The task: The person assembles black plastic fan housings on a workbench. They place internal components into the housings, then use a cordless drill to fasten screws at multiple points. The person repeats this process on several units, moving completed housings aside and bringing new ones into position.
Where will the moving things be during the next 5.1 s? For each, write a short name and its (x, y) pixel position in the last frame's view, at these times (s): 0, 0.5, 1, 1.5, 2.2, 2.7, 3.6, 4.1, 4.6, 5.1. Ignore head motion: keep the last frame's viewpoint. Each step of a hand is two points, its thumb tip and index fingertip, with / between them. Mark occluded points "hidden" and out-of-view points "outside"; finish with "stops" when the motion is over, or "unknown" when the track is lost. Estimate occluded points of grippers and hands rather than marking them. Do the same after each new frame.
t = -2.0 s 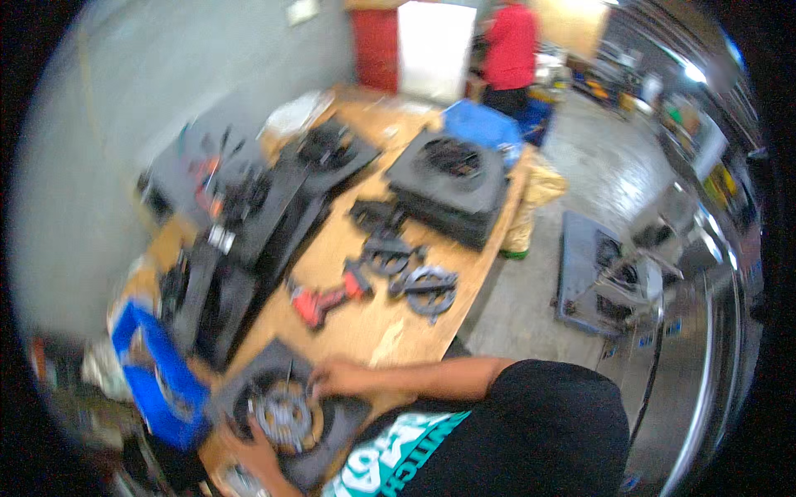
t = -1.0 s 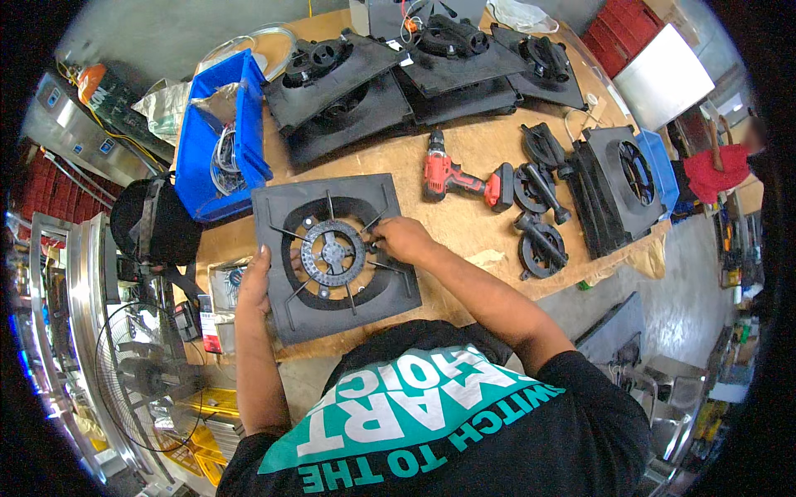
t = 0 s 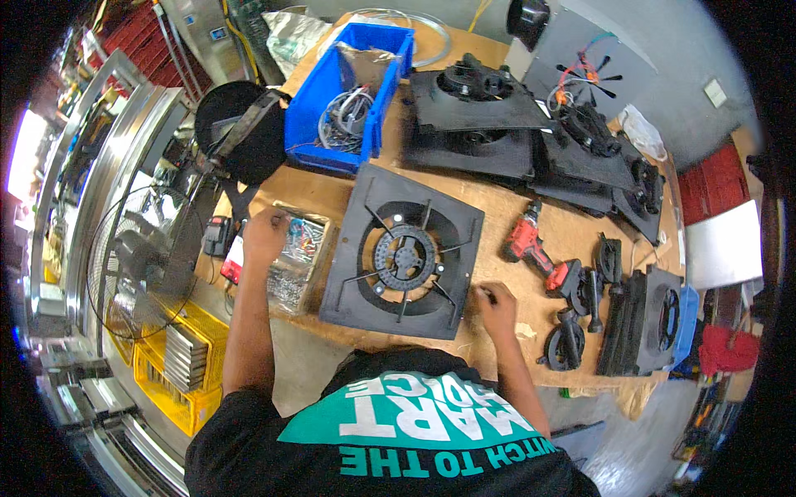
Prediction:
red and black cordless drill: (537, 252) (537, 252) (537, 252) (537, 252) (537, 252) (537, 252) (537, 252) (529, 248) (442, 325) (436, 312)
left hand: (286, 220)/(282, 210) (267, 266)/(257, 266) (291, 288)/(283, 274) (285, 289)/(277, 258) (282, 282)/(281, 264) (323, 294)/(319, 280) (304, 313)/(306, 311) (365, 261)/(377, 255) stops
right hand: (479, 292)/(481, 287) (524, 331)/(525, 327) (510, 322)/(511, 317) (512, 338)/(514, 335) (512, 334)/(514, 331) (501, 327)/(503, 321) (509, 270)/(520, 253) (525, 266)/(545, 234) (456, 354)/(449, 330) (445, 340)/(442, 324)

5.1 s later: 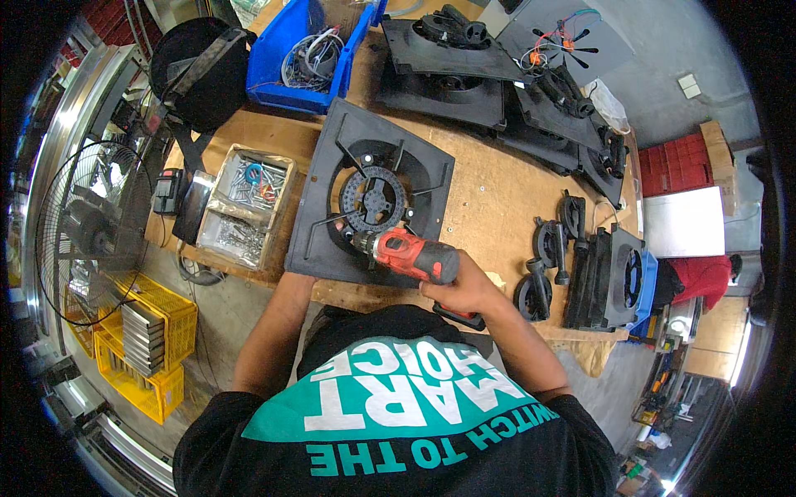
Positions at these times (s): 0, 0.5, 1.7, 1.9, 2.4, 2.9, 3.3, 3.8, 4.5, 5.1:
red and black cordless drill: (413, 257) (410, 259) (410, 254) (409, 255) (411, 256) (411, 260) (405, 250) (478, 295) (512, 289) (444, 180)
left hand: (326, 205)/(340, 200) (326, 206)/(341, 203) (324, 209)/(343, 209) (324, 210)/(343, 211) (323, 206)/(343, 209) (288, 202)/(318, 217) (319, 210)/(319, 200) (402, 239)/(402, 227) (410, 176)/(411, 166) (339, 139)/(352, 149)
right hand: (423, 288)/(417, 271) (421, 287)/(412, 260) (418, 282)/(415, 256) (416, 283)/(410, 251) (418, 284)/(411, 248) (422, 286)/(406, 244) (424, 272)/(408, 236) (476, 320)/(483, 287) (491, 310)/(500, 292) (432, 208)/(428, 181)

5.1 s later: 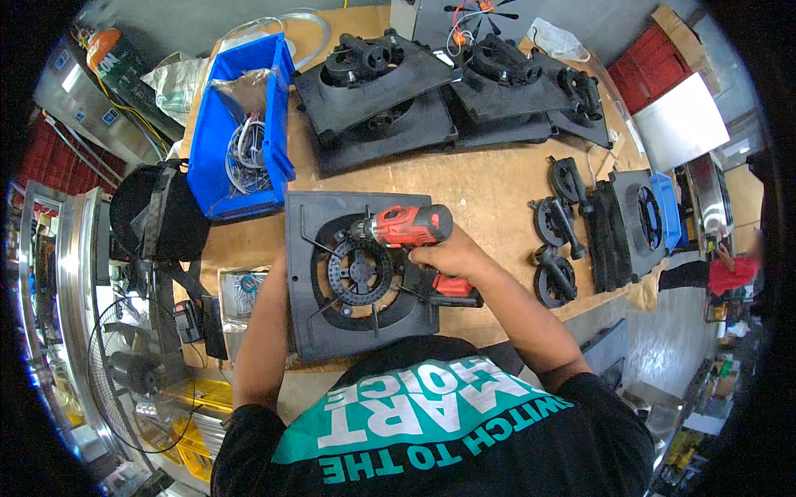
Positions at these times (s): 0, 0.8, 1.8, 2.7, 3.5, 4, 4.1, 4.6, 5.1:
red and black cordless drill: (413, 229) (407, 226) (400, 229) (395, 230) (401, 231) (392, 230) (393, 228) (387, 220) (473, 251)
left hand: (304, 224)/(322, 223) (303, 231)/(324, 230) (302, 226)/(325, 223) (299, 222)/(324, 220) (305, 216)/(309, 224) (307, 218)/(317, 223) (306, 217)/(317, 221) (306, 216)/(319, 218) (334, 223)/(324, 203)
right hand: (413, 260)/(400, 233) (413, 252)/(400, 231) (415, 255)/(406, 236) (409, 254)/(405, 237) (415, 238)/(395, 218) (410, 237)/(393, 215) (410, 235)/(394, 214) (409, 227)/(386, 212) (482, 273)/(468, 243)

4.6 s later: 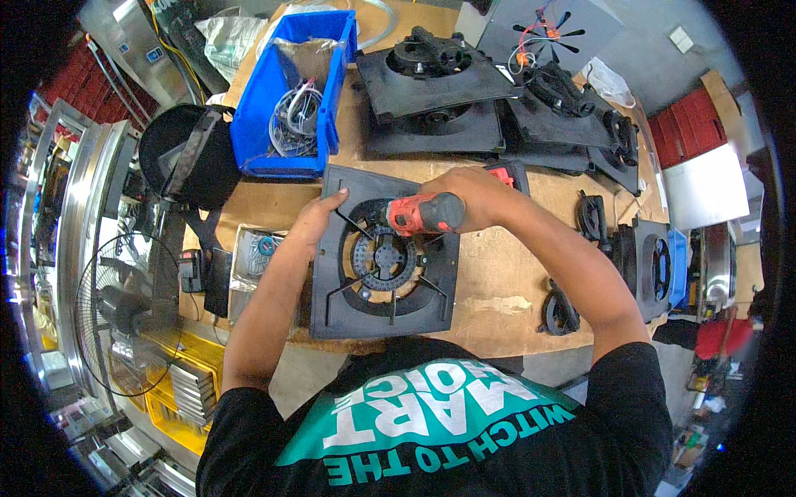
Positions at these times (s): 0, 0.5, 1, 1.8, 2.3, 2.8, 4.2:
black square housing with burner ring: (384, 255) (389, 260) (402, 259) (368, 252) (347, 256) (393, 237) (417, 249)
red and black cordless drill: (427, 212) (500, 261) (538, 359) (520, 337) (519, 332) (520, 331) (488, 275)
left hand: (344, 191)/(354, 197) (373, 204)/(367, 182) (461, 229)/(458, 210) (350, 161)/(324, 162) (265, 206)/(275, 211) (320, 279)/(319, 265) (310, 217)/(320, 216)
right hand: (445, 224)/(427, 205) (504, 283)/(497, 252) (524, 371)/(535, 355) (512, 349)/(521, 336) (511, 345)/(518, 332) (511, 348)/(519, 335) (483, 308)/(481, 276)

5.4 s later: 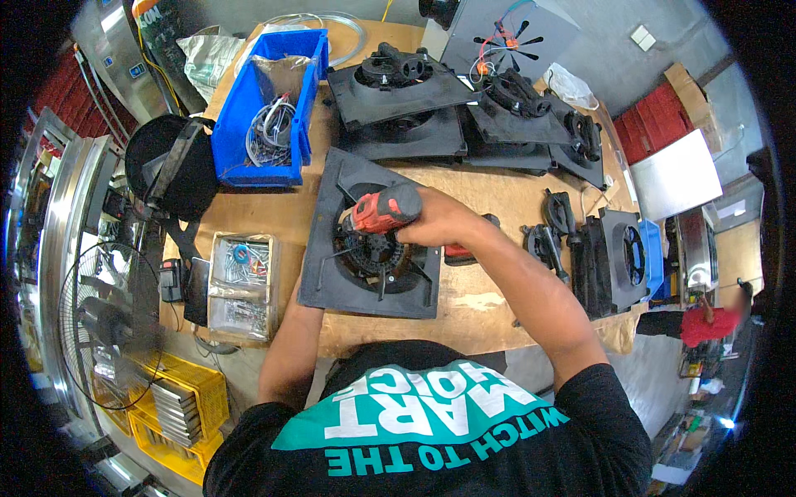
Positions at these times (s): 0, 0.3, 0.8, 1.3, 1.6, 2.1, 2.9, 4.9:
left hand: (335, 222)/(355, 221) (330, 224)/(350, 223) (332, 226)/(354, 224) (330, 224)/(353, 222) (326, 226)/(350, 223) (327, 222)/(352, 218) (321, 224)/(348, 219) (322, 206)/(318, 211)

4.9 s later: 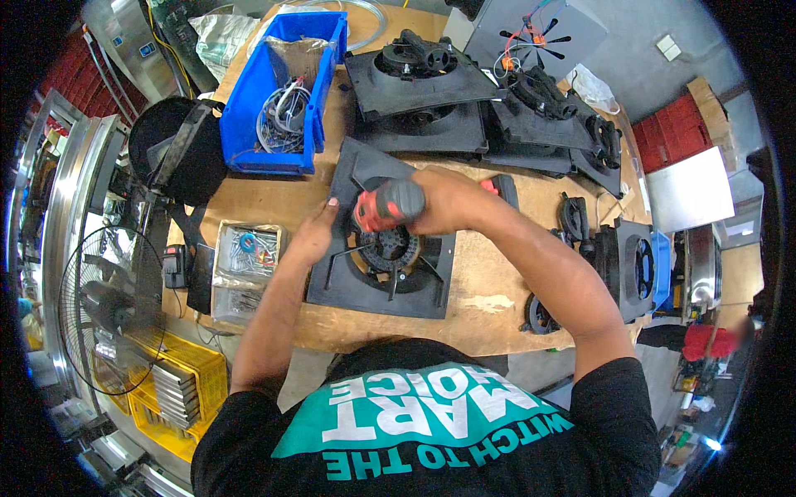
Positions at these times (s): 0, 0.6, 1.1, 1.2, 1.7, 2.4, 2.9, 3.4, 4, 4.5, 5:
black square housing with burner ring: (384, 237) (385, 237) (387, 237) (385, 235) (384, 233) (383, 255) (383, 221) (380, 211) (375, 210) (376, 218) (372, 217)
red and black cordless drill: (391, 206) (387, 204) (414, 228) (460, 252) (505, 300) (488, 323) stops
small silver wrench: hidden hidden hidden hidden hidden (400, 287) (388, 292) (398, 283) (432, 255) (422, 241) (409, 225)
left hand: (334, 198)/(329, 201) (335, 200)/(333, 202) (337, 203)/(328, 200) (335, 209)/(321, 202) (398, 299)/(411, 281) (395, 267)/(416, 251) (414, 204)/(403, 176) (423, 198)/(401, 173) (425, 198)/(401, 171) (421, 195)/(402, 160) (422, 199)/(407, 159)
right hand: (417, 228)/(406, 202) (419, 224)/(406, 200) (433, 236)/(419, 209) (460, 252)/(451, 221) (494, 292)/(505, 275) (418, 305)/(419, 276) (384, 298)/(379, 283) (396, 283)/(398, 275) (427, 261)/(430, 260) (440, 256)/(436, 249) (437, 235)/(435, 231)

